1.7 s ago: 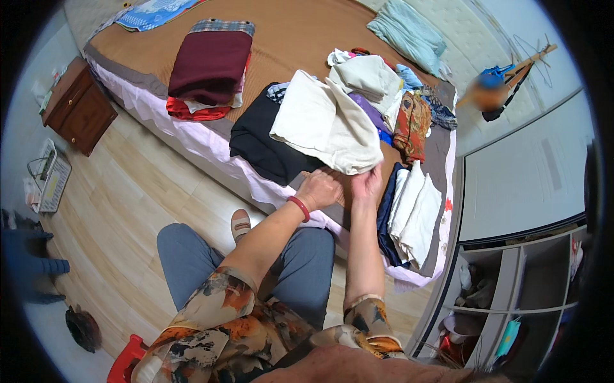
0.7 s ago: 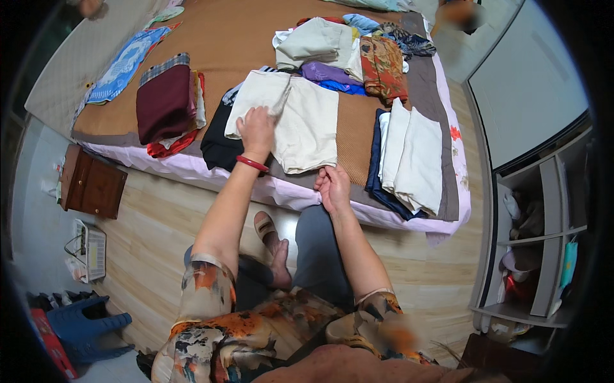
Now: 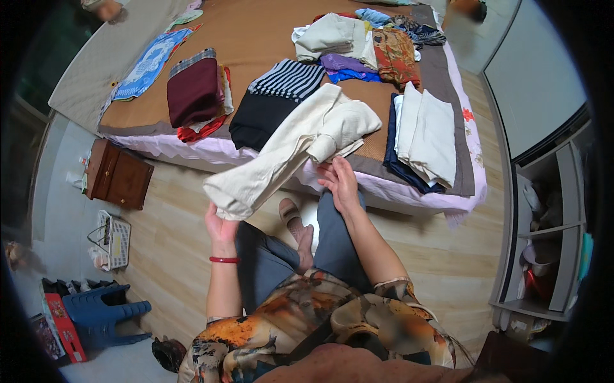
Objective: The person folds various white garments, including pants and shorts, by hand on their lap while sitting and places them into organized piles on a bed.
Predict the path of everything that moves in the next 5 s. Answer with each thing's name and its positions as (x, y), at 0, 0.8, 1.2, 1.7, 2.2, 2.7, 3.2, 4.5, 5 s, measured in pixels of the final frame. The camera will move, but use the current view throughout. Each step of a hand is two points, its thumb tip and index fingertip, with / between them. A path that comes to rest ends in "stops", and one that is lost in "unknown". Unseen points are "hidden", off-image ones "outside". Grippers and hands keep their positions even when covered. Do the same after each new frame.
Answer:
cream elastic-waist pants: (299, 142) (308, 216) (308, 216) (311, 219) (318, 222) (318, 226) (316, 231) (313, 227) (311, 227)
orange patterned folded garment: (396, 57) (396, 57) (396, 57) (396, 57) (396, 50) (446, 68) (450, 84) stops
cream folded garment: (369, 50) (369, 50) (369, 50) (369, 50) (369, 50) (369, 50) (382, 46) (348, 95) (345, 91)
left hand: (212, 196)/(223, 182) (216, 269)/(219, 273) (244, 252)/(239, 245) (261, 253)/(250, 239) (272, 248)/(263, 235) (273, 246)/(264, 232) (272, 249)/(263, 234) (264, 247)/(256, 234) (263, 247)/(254, 235)
right hand: (336, 160)/(332, 157) (371, 227)/(359, 212) (360, 225)/(349, 208) (355, 152)/(355, 145) (387, 75)/(393, 60) (448, 79)/(450, 77) (365, 63)/(376, 53) (341, 166)/(344, 160) (330, 139)/(334, 122)

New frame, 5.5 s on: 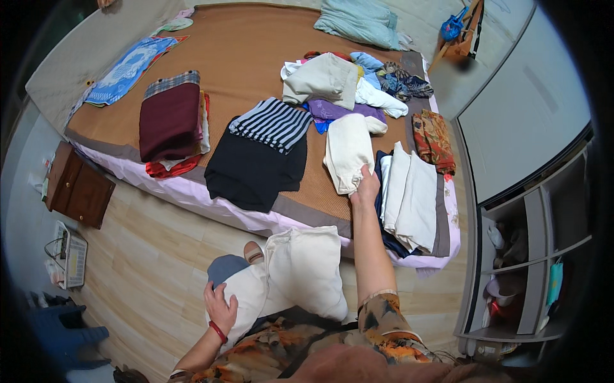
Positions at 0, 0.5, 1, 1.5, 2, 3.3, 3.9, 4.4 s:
cream elastic-waist pants: (283, 276) (284, 276) (276, 276) (276, 284) (272, 288) (272, 318) (268, 315) (267, 315)
cream folded garment: (349, 150) (350, 154) (345, 162) stops
left hand: (233, 298)/(223, 285) (231, 298)/(221, 286) (228, 300)/(218, 288) (228, 299)/(214, 289) (200, 294)/(205, 295) (249, 303)/(263, 295) (262, 326)/(254, 309) (263, 327)/(258, 312)
right hand: (363, 164)/(361, 158) (369, 169)/(364, 164) (348, 228)/(355, 216) (327, 262)/(324, 256) (336, 263)/(335, 254) (308, 322)/(302, 310) (295, 337)/(295, 326) (386, 205)/(392, 196)

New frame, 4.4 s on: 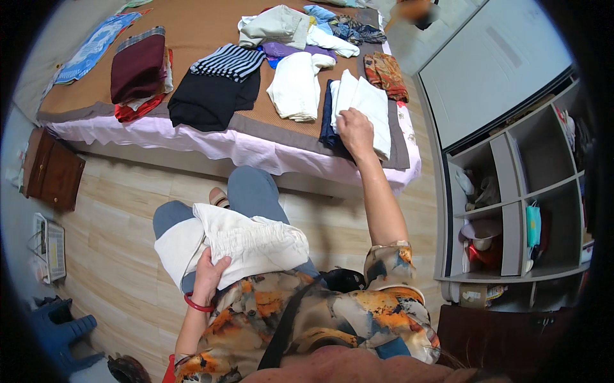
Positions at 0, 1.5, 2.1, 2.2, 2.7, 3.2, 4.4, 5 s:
cream elastic-waist pants: (232, 246) (224, 251) (216, 237) (216, 235) (220, 232) (228, 238) (52, 192) (23, 208)
left hand: (229, 259)/(223, 246) (208, 243)/(210, 239) (258, 278)/(242, 247) (259, 276)/(245, 247) (230, 265)/(226, 252) (230, 277)/(226, 258) unknown
right hand: (336, 121)/(342, 114) (231, 250)/(221, 233) (219, 197)/(214, 186) (221, 195)/(218, 184) (249, 195)/(246, 175) (272, 191)/(271, 184) unknown

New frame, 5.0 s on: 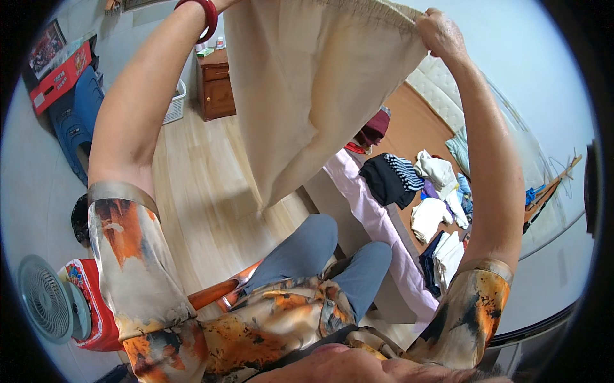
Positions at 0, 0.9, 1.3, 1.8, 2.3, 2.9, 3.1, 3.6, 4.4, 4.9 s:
cream elastic-waist pants: (307, 86) (287, 112) (283, 108) (285, 112) (364, 157) (373, 259) (370, 259) (366, 264) (361, 258) (328, 159)
left hand: outside outside outside (234, 3)/(240, 2) (317, 186)/(327, 178) (388, 327)/(395, 323) (387, 328)/(401, 323) (381, 332)/(402, 326) (383, 327)/(386, 319) (290, 66)/(301, 61)
right hand: (424, 19)/(427, 26) (386, 35)/(390, 49) (384, 40)/(386, 50) (386, 50)/(389, 63) (447, 103)/(443, 95) (425, 220)/(416, 213) (421, 227)/(413, 221) (413, 240)/(407, 234) (421, 214)/(417, 208) (416, 106)/(416, 107)

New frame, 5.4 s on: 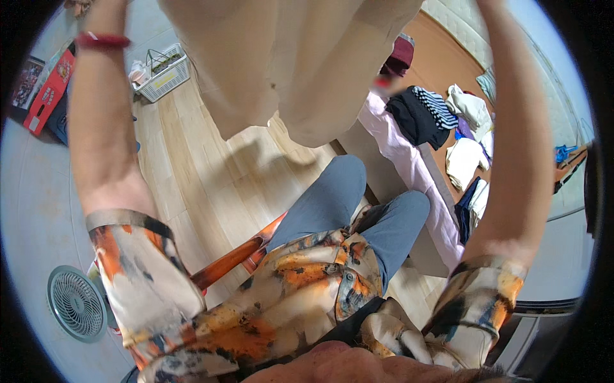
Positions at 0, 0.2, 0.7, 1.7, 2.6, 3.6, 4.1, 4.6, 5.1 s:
cream elastic-waist pants: (293, 57) (277, 66) (286, 68) (298, 99) (319, 71) (375, 71) (376, 222) (370, 222) (370, 222)
left hand: outside (190, 6)/outside outside outside (251, 106)/(272, 117) (274, 0)/(280, 2) (342, 156)/(341, 155) (282, 203)/(283, 210) (289, 202)/(293, 205)
right hand: outside (376, 4)/outside outside outside outside (559, 75)/(534, 49) (482, 287)/(483, 282) (473, 290)/(470, 286) (465, 296)/(462, 294)

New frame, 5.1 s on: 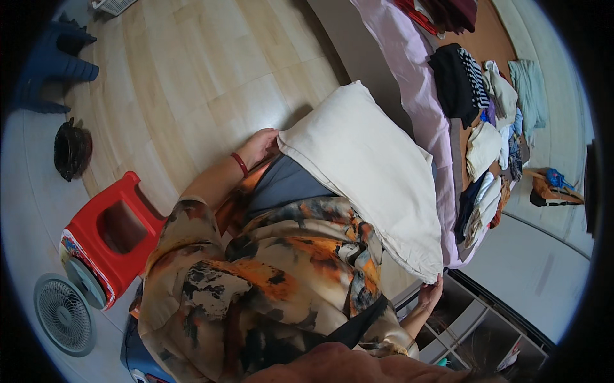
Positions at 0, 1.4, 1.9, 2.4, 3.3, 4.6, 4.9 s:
cream elastic-waist pants: (365, 168) (349, 157) (343, 154) (338, 153) (334, 155) (446, 33) (397, 31)
left hand: (276, 131)/(281, 134) (244, 106)/(251, 110) (324, 178)/(325, 184) (318, 182)/(319, 182) (342, 189)/(335, 201) unknown
right hand: (440, 273)/(437, 271) (396, 267)/(395, 269) (409, 141)/(411, 138) (393, 134)/(394, 134) (384, 137)/(383, 140) unknown

